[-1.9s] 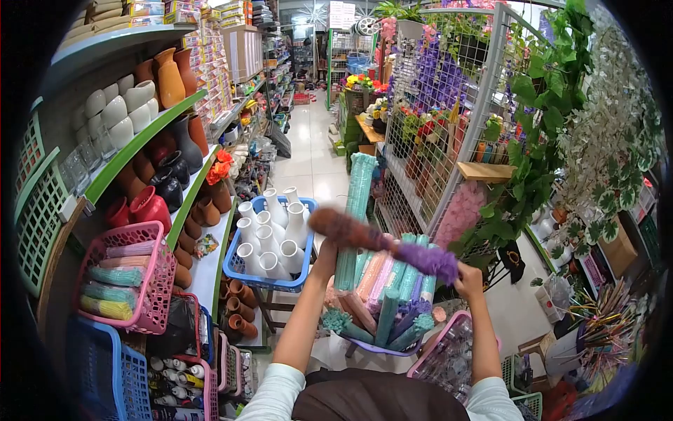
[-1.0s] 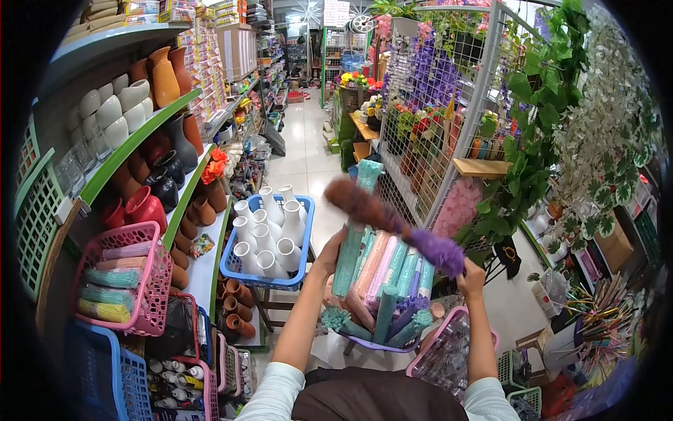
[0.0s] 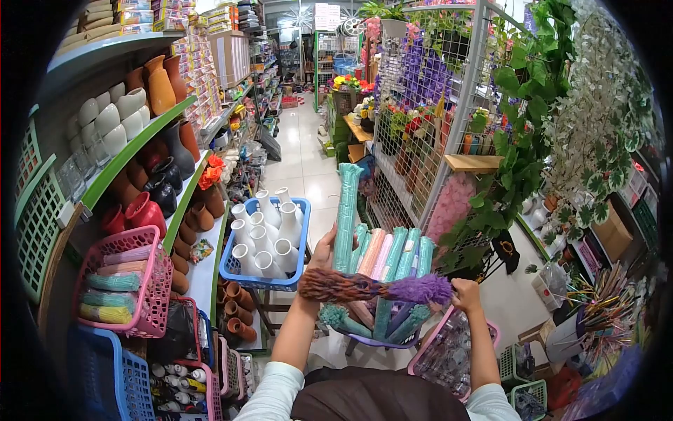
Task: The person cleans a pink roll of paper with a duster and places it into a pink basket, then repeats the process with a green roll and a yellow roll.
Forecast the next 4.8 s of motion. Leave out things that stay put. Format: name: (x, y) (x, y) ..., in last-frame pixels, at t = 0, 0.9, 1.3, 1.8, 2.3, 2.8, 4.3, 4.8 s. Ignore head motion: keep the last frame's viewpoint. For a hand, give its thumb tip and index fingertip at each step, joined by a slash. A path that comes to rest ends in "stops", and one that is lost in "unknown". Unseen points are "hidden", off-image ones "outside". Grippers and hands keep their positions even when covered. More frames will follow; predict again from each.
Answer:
brown and purple duster: (379, 288) (394, 259) (395, 259) (385, 256) stops
mint green wrapped roll: (345, 226) (372, 257) (379, 257) (363, 242) (235, 251) (123, 265) (111, 285) (111, 285)
left hand: (333, 224)/(352, 226) (376, 245)/(382, 254) (383, 246)/(389, 254) (365, 233)/(374, 241) (236, 252)/(229, 246) (131, 286)/(110, 277) (159, 307)/(150, 300) (290, 271)/(286, 261)
right hand: (451, 291)/(456, 286) (432, 290)/(440, 285) (439, 284)/(447, 274) (366, 284)/(373, 256) (275, 290)/(267, 269) (135, 268)/(134, 259) (167, 295)/(160, 280) (303, 268)/(302, 253)

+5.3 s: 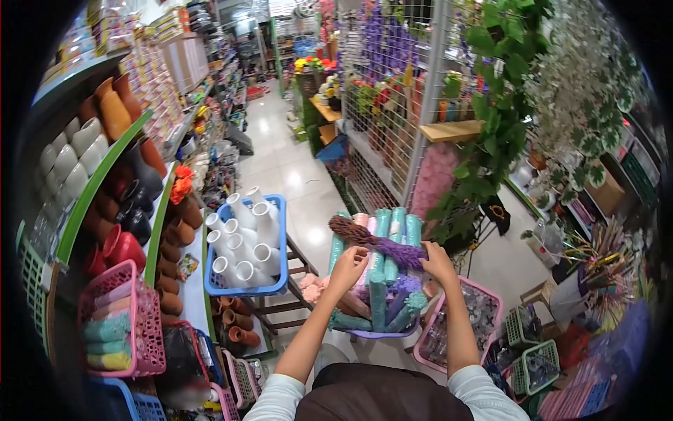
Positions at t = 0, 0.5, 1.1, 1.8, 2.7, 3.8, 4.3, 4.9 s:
brown and purple duster: (379, 243) (386, 241) (419, 218) (403, 186) (389, 228) (378, 257) (371, 244) (378, 238)
mint green wrapped roll: (380, 242) (382, 240) (383, 228) (357, 200) (349, 207) (324, 217) (330, 219) (333, 225)
left hand: (367, 258)/(365, 253) (383, 261)/(371, 253) (380, 231)/(372, 218) (341, 210)/(353, 198) (339, 219)/(347, 212) (314, 211)/(337, 216) (317, 211)/(341, 212) (319, 217)/(335, 215)
right hand: (420, 260)/(424, 243) (431, 274)/(434, 266) (449, 275)/(454, 271) (463, 244)/(465, 236) (459, 261)/(464, 257) (449, 276)/(455, 270) (443, 269)/(447, 264) (445, 270)/(451, 266)

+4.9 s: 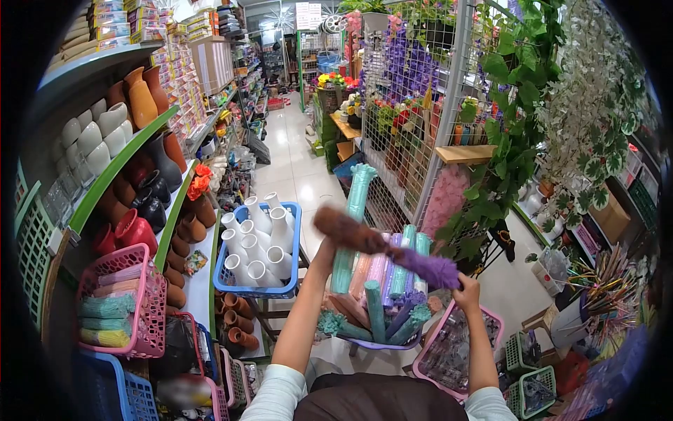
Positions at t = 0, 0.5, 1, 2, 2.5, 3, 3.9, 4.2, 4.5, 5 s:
brown and purple duster: (389, 249) (388, 245) (410, 237) (381, 259) (381, 259) (381, 259) (381, 259) (381, 259) (381, 259) (392, 257)
mint green wrapped roll: (351, 228) (349, 234) (352, 246) (360, 243) (237, 241) (122, 274) (106, 290) stops
left hand: (336, 223)/(351, 224) (332, 223)/(353, 228) (347, 229)/(360, 235) (355, 227)/(368, 236) (232, 241)/(215, 234) (126, 299)/(112, 295) (122, 304)/(115, 298) (183, 277)/(177, 270) (293, 269)/(293, 263) (370, 280)/(366, 266)
right hand: (451, 284)/(456, 280) (449, 281)/(454, 277) (446, 280)/(453, 282) (395, 271)/(397, 258) (278, 280)/(273, 256) (134, 280)/(132, 265) (118, 281)/(110, 263) (188, 272)/(181, 253) (343, 263)/(339, 249) (432, 289)/(438, 275)

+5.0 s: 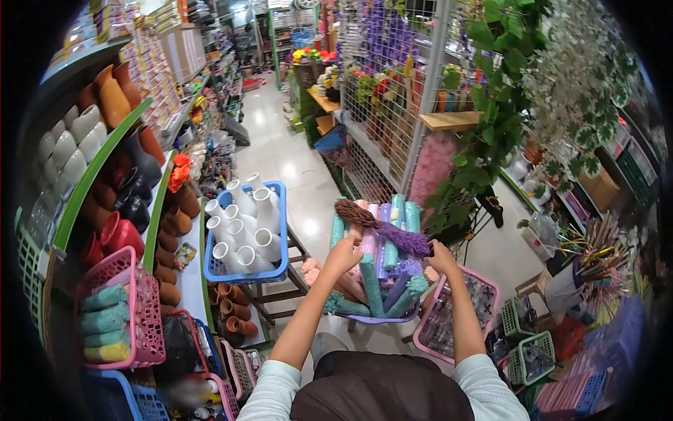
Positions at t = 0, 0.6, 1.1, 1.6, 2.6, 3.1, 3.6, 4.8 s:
brown and purple duster: (383, 228) (389, 229) (395, 218) (382, 190) (383, 225) (376, 245) (393, 228) (403, 227)
mint green wrapped roll: (371, 285) (371, 279) (357, 244) (362, 238) (335, 207) (332, 210) (343, 208) (365, 201)
left hand: (363, 254)/(358, 240) (373, 258)/(361, 242) (327, 211)/(331, 208) (318, 202)/(334, 202) (324, 211)/(327, 201) (323, 213)/(330, 204) (334, 209)/(345, 207) (364, 211)/(366, 203)
right hand: (426, 259)/(431, 245) (428, 264)/(435, 256) (430, 257)/(434, 253) (404, 258)/(408, 251) (446, 257)/(450, 247) (441, 259)/(444, 248) (454, 253)/(458, 244) (463, 245)/(466, 238)

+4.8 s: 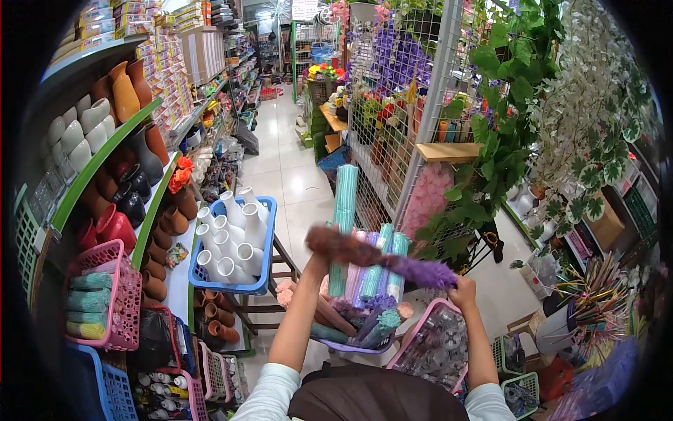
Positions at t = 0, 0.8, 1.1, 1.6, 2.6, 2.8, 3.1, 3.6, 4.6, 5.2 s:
brown and purple duster: (383, 260) (389, 226) (379, 263) (377, 268) (371, 267) (381, 240) (373, 268) (369, 278) (363, 263) (355, 268)
mint green wrapped roll: (342, 230) (345, 232) (339, 229) (336, 232) (331, 229) (334, 234) (332, 231) (334, 230) (333, 250) (277, 238)
left hand: (341, 240)/(346, 231) (337, 225)/(351, 225) (330, 224)/(349, 228) (329, 221)/(345, 224) (321, 220)/(337, 223) (325, 225)/(339, 228) (322, 219)/(342, 222) (330, 228)/(347, 227) (324, 231)/(343, 240) (256, 225)/(281, 226)
right hand: (443, 285)/(448, 277) (440, 272)/(446, 269) (438, 280)/(444, 274) (436, 278)/(442, 274) (430, 278)/(436, 273) (431, 275)/(437, 271) (428, 282)/(435, 276) (427, 286)/(433, 280) (406, 281)/(415, 269) (304, 291)/(303, 260)

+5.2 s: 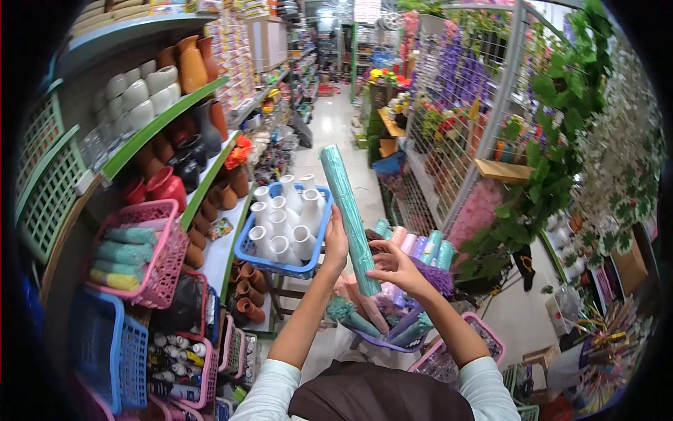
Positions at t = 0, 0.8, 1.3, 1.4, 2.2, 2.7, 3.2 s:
mint green wrapped roll: (350, 221) (146, 232) (131, 221) (133, 221) stops
left hand: (331, 207)/(352, 212) (156, 250)/(138, 242) (156, 268)/(151, 266) (155, 269)/(151, 267) (151, 257)/(145, 253) (297, 239)/(295, 230) (377, 240)/(376, 235)
right hand: (368, 274)/(370, 246) (169, 241)/(166, 230) (147, 220)/(141, 215) (149, 219)/(142, 216) (167, 231)/(158, 221) (313, 228)/(311, 212) (430, 264)/(434, 256)

